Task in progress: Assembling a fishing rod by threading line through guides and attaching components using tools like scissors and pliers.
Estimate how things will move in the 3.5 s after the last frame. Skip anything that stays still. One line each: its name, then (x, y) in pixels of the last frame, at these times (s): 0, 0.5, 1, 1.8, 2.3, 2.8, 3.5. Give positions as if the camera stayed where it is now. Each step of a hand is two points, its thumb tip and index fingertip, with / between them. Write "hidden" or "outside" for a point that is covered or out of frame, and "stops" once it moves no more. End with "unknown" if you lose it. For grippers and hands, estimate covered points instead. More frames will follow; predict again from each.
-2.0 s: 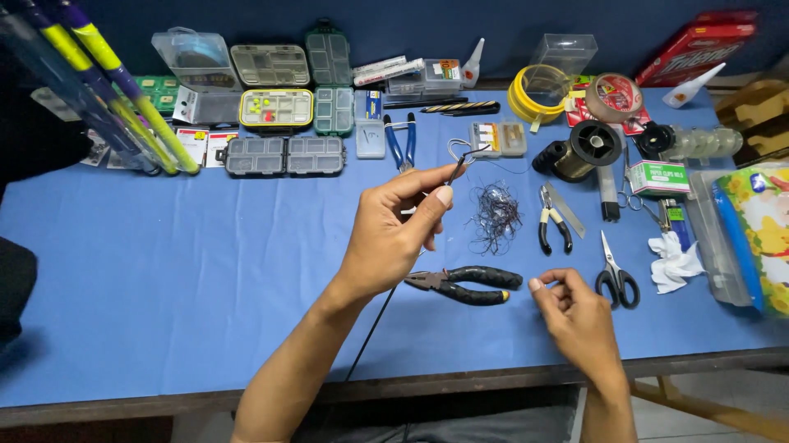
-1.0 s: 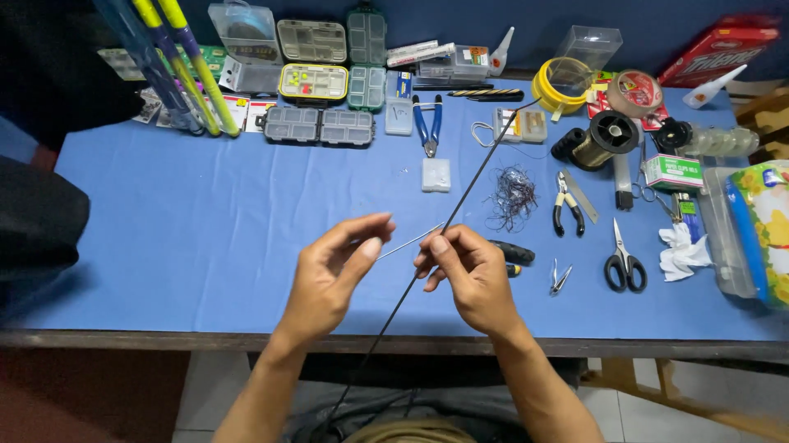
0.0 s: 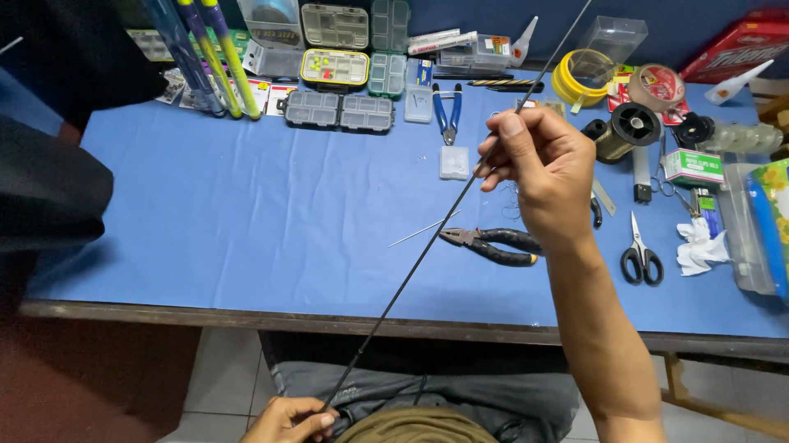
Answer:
yellow and purple telescopic fishing rod: (434, 239) (439, 236) (431, 259) (454, 237) (459, 237) stops
left hand: (331, 413)/(340, 419) (354, 373)/(370, 364) (388, 337)/(399, 327) (439, 287)/(430, 249) (435, 286)/(442, 253) (433, 291)/(444, 266) (434, 290)/(442, 261)
right hand: (506, 119)/(491, 131) (483, 168)/(476, 159) (459, 219)/(438, 232) (458, 230)/(435, 236) (469, 226)/(450, 216) (523, 155)/(519, 169) (558, 162)/(517, 207)

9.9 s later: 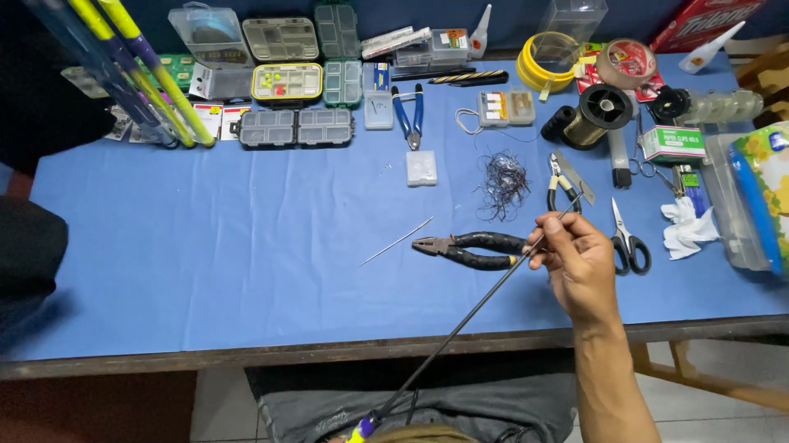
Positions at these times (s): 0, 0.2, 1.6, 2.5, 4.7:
yellow and purple telescopic fishing rod: (450, 338) (451, 353) (370, 249) (372, 254) (365, 252)
right hand: (552, 219)/(540, 220) (571, 238)/(562, 243) (612, 236)/(602, 233) (589, 272)/(576, 264) (544, 236)/(536, 231)

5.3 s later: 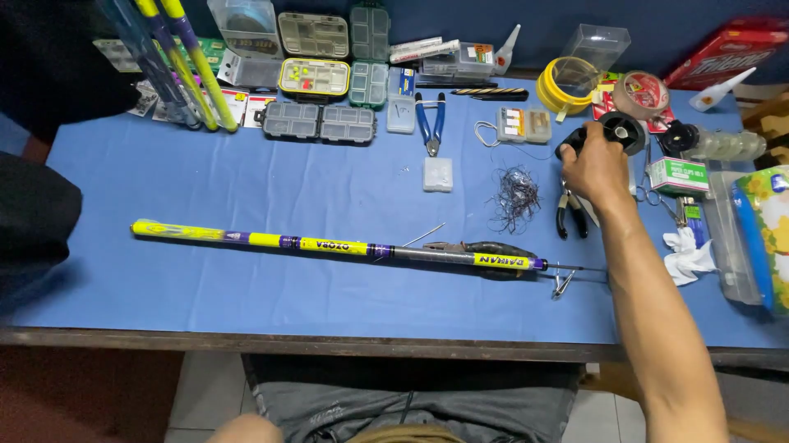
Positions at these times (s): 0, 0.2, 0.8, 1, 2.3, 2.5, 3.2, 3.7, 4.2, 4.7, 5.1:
black thread spool: (571, 144) (573, 141) (472, 334) (456, 333) (416, 321) (375, 305) (256, 309) (305, 317) (305, 317) (310, 319) (311, 322)
silver nail clipper: (561, 285) (561, 285) (561, 285) (561, 285) (561, 285) (561, 285) (561, 285) (564, 281) (560, 299) (564, 171) (558, 158)
right hand: (565, 148)/(586, 128) (570, 141)/(588, 132) (464, 335)/(478, 317) (507, 364)/(437, 278) (506, 284)/(505, 288) (551, 266)/(546, 268) (678, 308)/(683, 309) (564, 292)/(574, 303) (555, 307)/(575, 332) (559, 178)/(572, 196) (555, 173)/(578, 186)

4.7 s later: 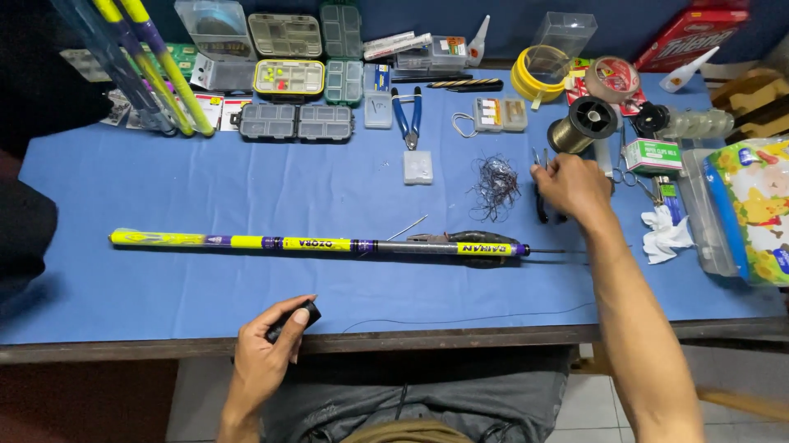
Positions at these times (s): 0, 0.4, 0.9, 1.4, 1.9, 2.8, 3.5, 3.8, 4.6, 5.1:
black thread spool: (293, 321) (294, 324) (305, 323) (299, 323) (302, 326) (363, 311) (404, 307) (397, 328) (299, 272) (295, 245)
silver nail clipper: (540, 160) (533, 147) (535, 149) (532, 145) (529, 143) (543, 155) stops
left hand: (304, 313)/(316, 298) (305, 315)/(317, 301) (316, 314)/(329, 302) (310, 316)/(323, 301) (313, 317)/(324, 304) (383, 311)/(377, 277) (424, 306)/(417, 264) (421, 346)/(419, 299) (311, 266)/(311, 244) (310, 240)/(304, 226)
right hand: (536, 167)/(549, 184) (531, 162)/(555, 173) (541, 175)/(560, 155) (535, 161)/(542, 160) (529, 143)/(534, 145) (442, 319)/(437, 335) (430, 338)/(417, 346) (462, 315)/(457, 324) (623, 280)/(621, 273) (668, 288)/(672, 281)

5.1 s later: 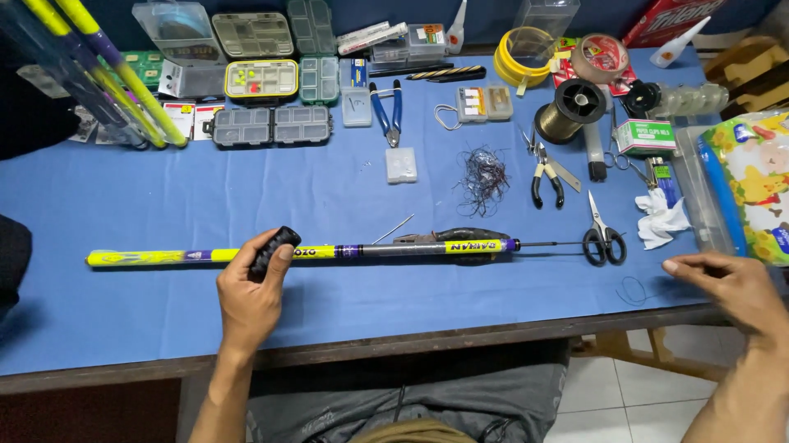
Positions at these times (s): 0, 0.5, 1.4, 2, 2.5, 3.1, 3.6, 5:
black thread spool: (274, 253) (286, 257) (277, 267) (270, 269) (298, 289) (375, 282) (357, 297) (310, 313)
black-handled scissors: (600, 234) (600, 236) (632, 226) (727, 233) (559, 270) (432, 277) (518, 266) hidden
left hand: (288, 248)/(282, 233) (301, 255)/(295, 236) (291, 264)/(287, 250) (284, 265)/(279, 238) (321, 290)/(307, 265) (405, 282)/(392, 233) (384, 307)/(381, 266) (330, 316)/(335, 290)
right hand: (665, 270)/(668, 263) (614, 248)/(629, 237) (645, 243)/(657, 219) (707, 242)/(728, 206) (542, 294)/(549, 250) (415, 293)/(424, 261) (488, 264)/(511, 240) unknown

